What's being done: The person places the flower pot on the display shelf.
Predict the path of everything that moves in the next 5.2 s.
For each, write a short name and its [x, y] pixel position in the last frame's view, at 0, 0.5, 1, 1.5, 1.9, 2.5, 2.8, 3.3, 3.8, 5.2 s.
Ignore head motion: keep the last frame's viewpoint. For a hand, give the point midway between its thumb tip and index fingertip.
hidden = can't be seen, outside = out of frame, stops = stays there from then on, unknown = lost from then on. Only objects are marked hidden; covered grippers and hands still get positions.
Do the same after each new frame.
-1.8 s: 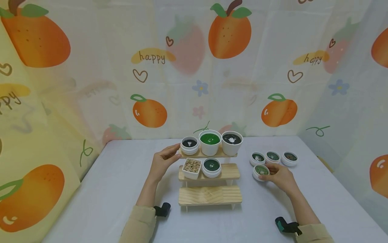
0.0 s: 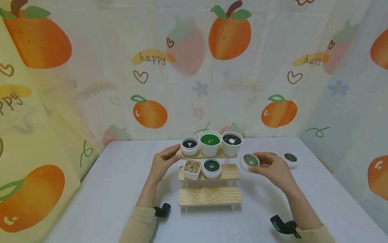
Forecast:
white pot with light green filling: [250, 162] [240, 165] [235, 166] stops
right hand: [246, 160] [237, 163] [232, 164] [231, 165] [229, 164] [229, 164] [232, 163] [242, 159] [260, 154] [293, 151]

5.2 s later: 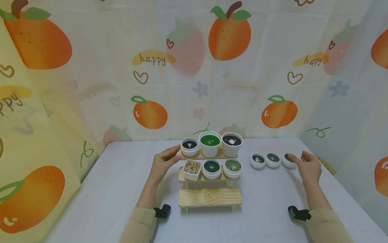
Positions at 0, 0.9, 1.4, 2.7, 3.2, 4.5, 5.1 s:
white pot with brown-centered teal filling: [289, 160] [290, 160] [290, 160] [294, 157] [295, 151] [265, 129] [241, 137]
right hand: [293, 152] [290, 156] [289, 158] [292, 156] [293, 151] [260, 129] [237, 138]

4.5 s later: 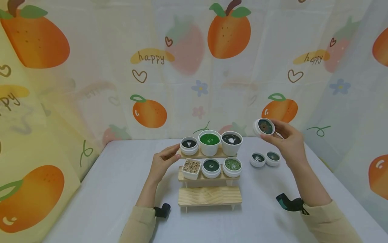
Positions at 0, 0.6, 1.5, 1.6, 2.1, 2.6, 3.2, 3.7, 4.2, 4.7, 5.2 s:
white pot with brown-centered teal filling: [264, 128] [239, 137] [205, 174] [202, 177] [196, 192] [194, 196] stops
right hand: [260, 128] [236, 137] [202, 172] [200, 175] [193, 190] [191, 195] [189, 194] [189, 193] [189, 192] [194, 192] [210, 184]

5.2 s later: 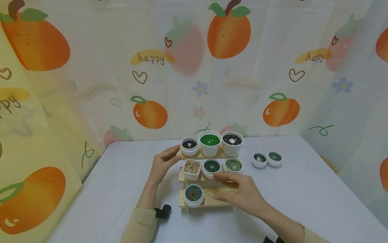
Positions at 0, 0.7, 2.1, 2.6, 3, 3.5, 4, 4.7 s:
right hand: [210, 185] [249, 154] [282, 144] [283, 148] [277, 152] [273, 155] [271, 157] [271, 158]

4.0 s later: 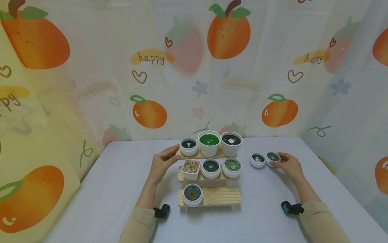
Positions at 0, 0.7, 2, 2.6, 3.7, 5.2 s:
white pot with teal filling: [273, 159] [272, 159] [276, 146] [268, 140] [245, 151] [218, 189]
right hand: [270, 157] [269, 158] [274, 145] [265, 139] [243, 151] [215, 188]

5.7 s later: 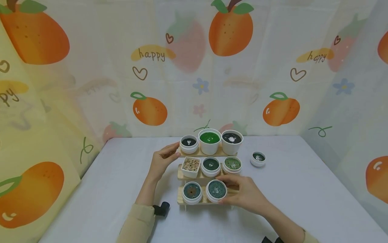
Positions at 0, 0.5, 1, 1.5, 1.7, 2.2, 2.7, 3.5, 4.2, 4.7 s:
right hand: [212, 190] [210, 193] [209, 191] [209, 191] [210, 190] [215, 189] [228, 189] [256, 159] [257, 150] [255, 154]

